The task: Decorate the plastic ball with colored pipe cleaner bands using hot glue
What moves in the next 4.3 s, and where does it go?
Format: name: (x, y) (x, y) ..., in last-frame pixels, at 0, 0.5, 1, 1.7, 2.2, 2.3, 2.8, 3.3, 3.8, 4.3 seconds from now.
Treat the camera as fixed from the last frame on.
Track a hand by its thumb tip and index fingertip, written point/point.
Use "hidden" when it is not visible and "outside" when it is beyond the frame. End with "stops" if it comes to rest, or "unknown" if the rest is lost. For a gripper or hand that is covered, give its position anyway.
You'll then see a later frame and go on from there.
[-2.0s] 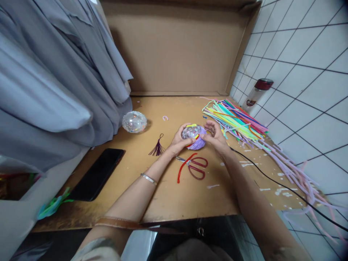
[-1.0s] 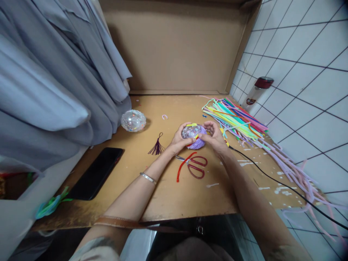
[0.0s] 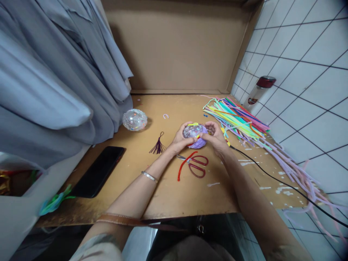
yellow hot glue gun: (224, 134) (224, 134) (224, 134) (224, 134) (224, 134) (224, 134) (224, 134) (224, 134) (224, 134) (213, 134)
left hand: (198, 139)/(192, 124) (198, 140)/(192, 124) (198, 140)/(192, 123) (197, 138)/(193, 123) (194, 134)/(193, 123) (195, 136)/(193, 123) (196, 140)/(193, 124) (195, 143)/(194, 125) (195, 141)/(193, 126) (191, 136)/(190, 122)
right hand: (198, 134)/(206, 125) (199, 134)/(204, 126) (199, 134)/(204, 127) (199, 134)/(205, 127) (199, 134)/(205, 126) (199, 134)/(205, 126) (196, 137)/(203, 127) (195, 139)/(202, 127) (199, 131)/(202, 126) (213, 123)/(212, 123)

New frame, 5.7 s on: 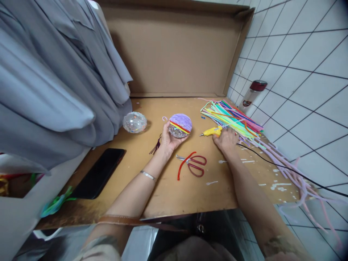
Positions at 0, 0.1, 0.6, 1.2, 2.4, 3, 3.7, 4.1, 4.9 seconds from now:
plastic ball with purple, red and yellow bands: (180, 126) (181, 126) (188, 128) (198, 127) (180, 123) (180, 124) (185, 125) (191, 127) (190, 131)
yellow hot glue gun: (214, 131) (214, 132) (220, 137) (220, 137) (214, 132) (213, 127) (216, 132) (223, 133) (223, 133)
left hand: (171, 120)/(177, 121) (171, 120)/(178, 121) (178, 123)/(185, 123) (188, 125)/(193, 125) (169, 122)/(177, 123) (171, 122)/(176, 124) (176, 124)/(179, 125) (182, 126)/(186, 126) (182, 133)/(182, 129)
right hand: (215, 134)/(220, 131) (214, 132)/(219, 127) (190, 137)/(196, 120) (204, 128)/(208, 115) (214, 136)/(219, 129) (216, 133)/(220, 122) (215, 130)/(219, 123) (196, 133)/(199, 118) (194, 135)/(195, 123)

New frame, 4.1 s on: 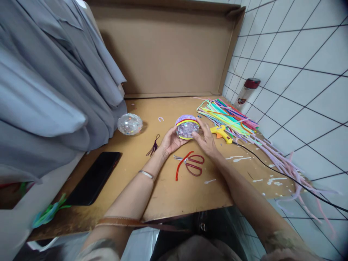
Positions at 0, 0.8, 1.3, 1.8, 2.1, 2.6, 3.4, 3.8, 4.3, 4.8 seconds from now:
left hand: (178, 126)/(183, 126) (179, 133)/(178, 129) (181, 133)/(177, 130) (180, 132)/(175, 131) (179, 133)/(176, 131) (179, 130)/(176, 130) (180, 132)/(174, 130) (179, 130)/(174, 129) (179, 130)/(178, 128) (182, 134)/(179, 126)
right hand: (193, 132)/(195, 117) (191, 135)/(191, 122) (192, 133)/(192, 123) (192, 134)/(192, 122) (192, 133)/(192, 122) (192, 133)/(192, 122) (191, 134)/(197, 124) (191, 134)/(195, 124) stops

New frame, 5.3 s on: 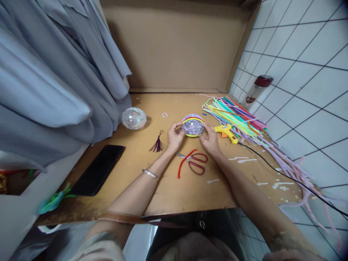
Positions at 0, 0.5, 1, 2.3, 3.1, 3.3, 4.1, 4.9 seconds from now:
left hand: (186, 132)/(183, 125) (183, 131)/(182, 125) (184, 131)/(182, 125) (184, 127)/(182, 125) (184, 125)/(181, 126) (181, 124)/(180, 125) (183, 120)/(185, 124) (191, 125)/(184, 128)
right hand: (199, 134)/(200, 123) (200, 136)/(198, 124) (201, 135)/(199, 123) (200, 134)/(200, 123) (198, 133)/(200, 122) (199, 132)/(203, 121) (197, 131)/(201, 119) (199, 127)/(197, 126)

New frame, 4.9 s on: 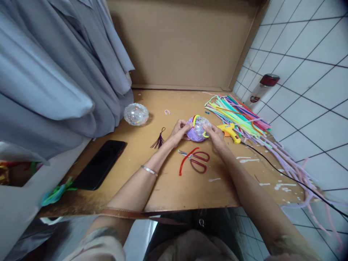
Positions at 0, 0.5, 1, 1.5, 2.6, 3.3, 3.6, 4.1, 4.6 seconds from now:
left hand: (194, 123)/(187, 126) (191, 123)/(188, 121) (184, 122)/(186, 119) (195, 128)/(187, 116) (194, 128)/(186, 115) (171, 114)/(175, 118) (181, 114)/(183, 124) (230, 237)/(224, 239) unknown
right hand: (202, 125)/(200, 124) (198, 130)/(210, 114) (193, 136)/(204, 122) (194, 133)/(203, 119) (195, 133)/(204, 118) (195, 133)/(204, 118) (195, 133)/(204, 118) (201, 129)/(208, 116) (206, 152)/(206, 142)

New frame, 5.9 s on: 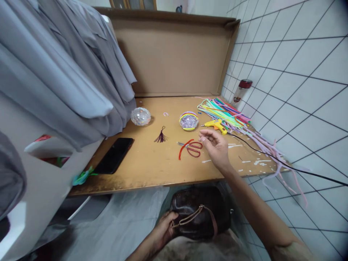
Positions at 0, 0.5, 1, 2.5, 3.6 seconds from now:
right hand: (201, 136)/(200, 132) (204, 133)/(203, 130) (202, 114)/(200, 115) (194, 121)/(193, 116) (194, 118)/(197, 118)

